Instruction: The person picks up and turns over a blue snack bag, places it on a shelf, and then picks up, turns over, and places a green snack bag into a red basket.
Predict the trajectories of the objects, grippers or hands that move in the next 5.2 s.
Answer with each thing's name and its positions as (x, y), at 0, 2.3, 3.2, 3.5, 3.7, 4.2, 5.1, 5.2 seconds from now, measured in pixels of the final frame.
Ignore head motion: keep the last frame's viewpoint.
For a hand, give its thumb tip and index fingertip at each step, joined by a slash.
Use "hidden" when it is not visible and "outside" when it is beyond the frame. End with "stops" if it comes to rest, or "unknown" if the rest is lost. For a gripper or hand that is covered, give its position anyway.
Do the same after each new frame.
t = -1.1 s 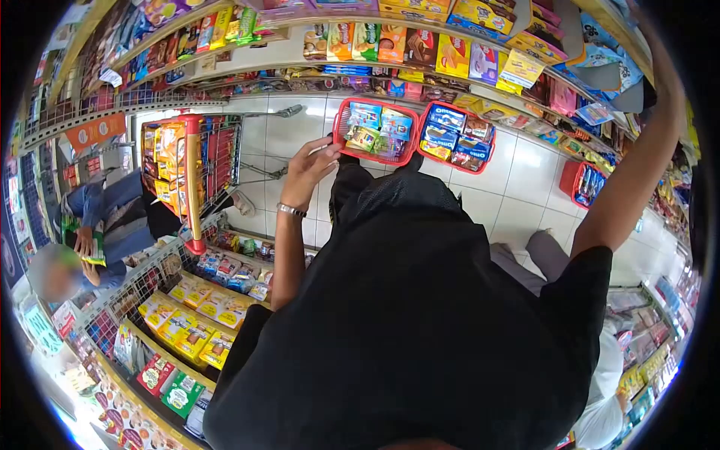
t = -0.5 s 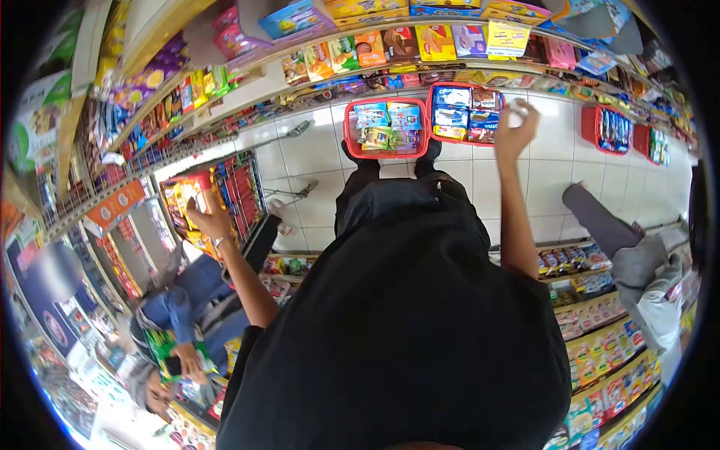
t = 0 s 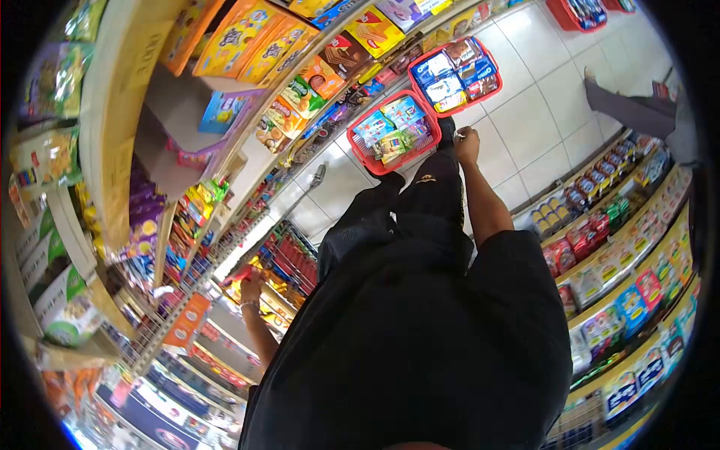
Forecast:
blue snack bag: (403, 112) hidden (496, 151) (433, 160) (414, 144) (392, 155) (388, 81) (379, 111)

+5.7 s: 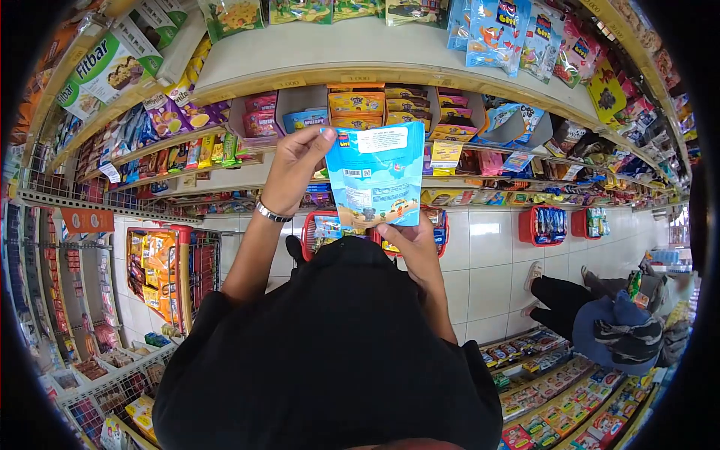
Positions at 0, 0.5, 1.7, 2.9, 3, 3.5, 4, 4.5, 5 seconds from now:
blue snack bag: (376, 175) (409, 181) (460, 185) (562, 41) (555, 40) (542, 38) (529, 25) (529, 32) (419, 57)
left hand: (330, 133)/(341, 138) (387, 192)/(397, 154) (432, 206)/(432, 172) (512, 40)/(494, 7) (505, 43)/(488, 11) (490, 69)/(477, 6) (484, 48)/outside (476, 55)/outside (285, 273)/(283, 271)
right hand: (381, 228)/(387, 205) (412, 206)/(384, 203) (425, 217)/(423, 202) (547, 83)/(546, 67) (539, 80)/(538, 65) (528, 79)/(524, 66) (514, 56)/(509, 43) (508, 82)/(509, 66) (467, 287)/(474, 284)

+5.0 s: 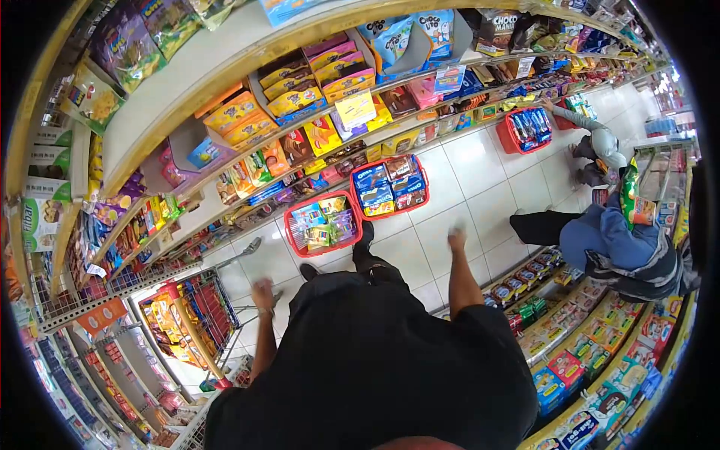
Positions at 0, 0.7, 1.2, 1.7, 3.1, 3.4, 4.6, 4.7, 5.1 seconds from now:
blue snack bag: (306, 216) (306, 216) (306, 216) (306, 216) (295, 263) (287, 263) (284, 256) stops
left hand: (266, 287)/(264, 285) (187, 329)/(173, 332) (196, 335)/(195, 335) (178, 359)/(181, 362) (239, 377)/(231, 359) (242, 387)/(229, 369) (251, 398)/(240, 383) (253, 397)/(242, 383) (252, 392)/(241, 379)
right hand: (455, 229)/(462, 223) (395, 229)/(395, 226) (330, 253)/(331, 252) (323, 219)/(326, 218) (238, 352)/(234, 334) (250, 377)/(240, 361) (247, 392)/(237, 372) stops

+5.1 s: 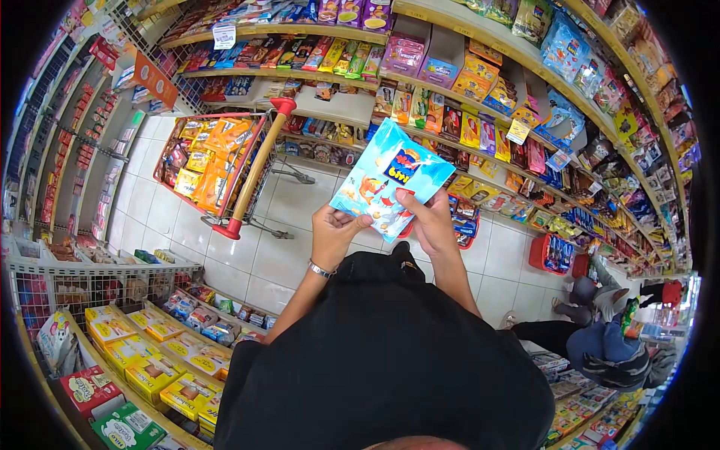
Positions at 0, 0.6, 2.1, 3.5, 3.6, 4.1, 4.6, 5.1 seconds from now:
blue snack bag: (393, 180) (403, 178) (500, 174) (534, 172) (552, 160) (583, 70) (564, 57) (561, 55)
left hand: (371, 217)/(361, 200) (388, 205)/(377, 186) (569, 84)/(575, 73) (568, 68)/(587, 53) (568, 68)/(587, 50) (567, 66)/(577, 32) (560, 61)/(548, 29) (568, 64)/(549, 33)
right hand: (401, 194)/(405, 175) (397, 202)/(404, 185) (543, 169)/(544, 160) (561, 175)/(563, 169) (576, 163)/(579, 157) (600, 86)/(602, 81) (579, 70)/(581, 64) (570, 71)/(575, 67)

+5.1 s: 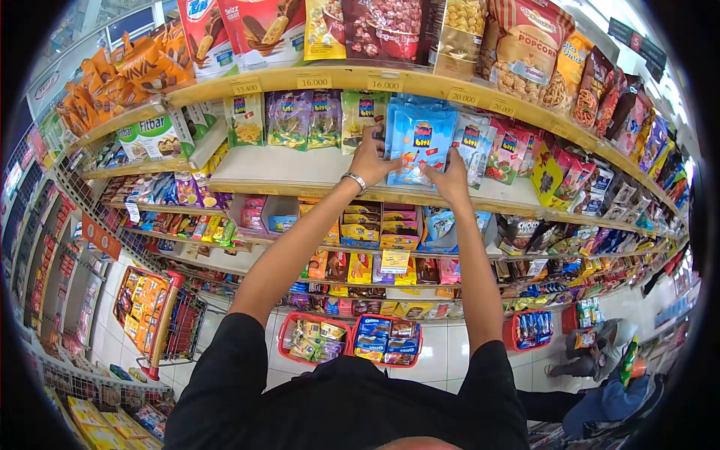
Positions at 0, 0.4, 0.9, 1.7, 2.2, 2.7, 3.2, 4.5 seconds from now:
green snack bag: (304, 348) (304, 348) (304, 348) (304, 348) (304, 348) (304, 348) (320, 354) (279, 350)
left hand: (407, 164)/(378, 131) (409, 166)/(390, 137) (411, 169)/(383, 129) (253, 377)/(245, 375) (171, 339)/(156, 329) (154, 352)/(149, 346) (144, 350)/(137, 345) (191, 342)/(177, 325)
right hand: (422, 166)/(435, 153) (412, 163)/(429, 148) (415, 162)/(435, 143) (399, 362)/(400, 353) (348, 370)/(350, 367) (311, 359)/(314, 357) (315, 360)/(322, 356) (279, 355)/(276, 349)

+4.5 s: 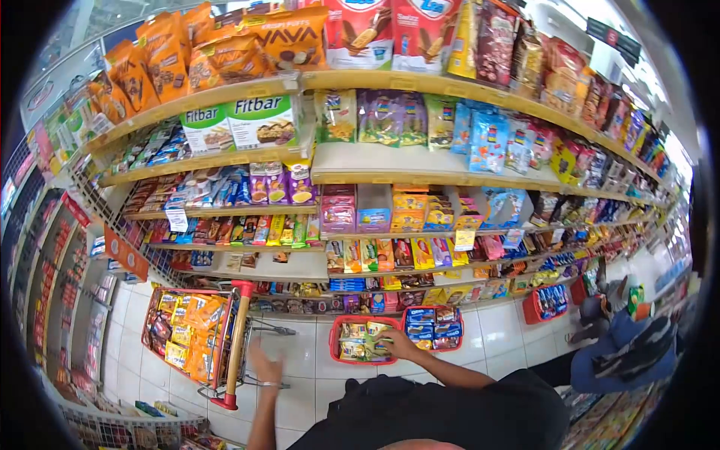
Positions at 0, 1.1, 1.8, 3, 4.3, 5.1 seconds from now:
green snack bag: (379, 339) (373, 343) (376, 339) (362, 337) (411, 296) (428, 269)
left hand: (285, 354)/(265, 338) (352, 332)/(349, 321) (371, 349)/(365, 332) (365, 355)/(368, 341) (401, 300)/(404, 299) (425, 272)/(424, 273)
right hand: (381, 343)/(377, 338) (385, 318)/(382, 308) (394, 348)/(391, 319) (370, 376)/(369, 351) (436, 306)/(440, 291) (449, 278)/(449, 265)

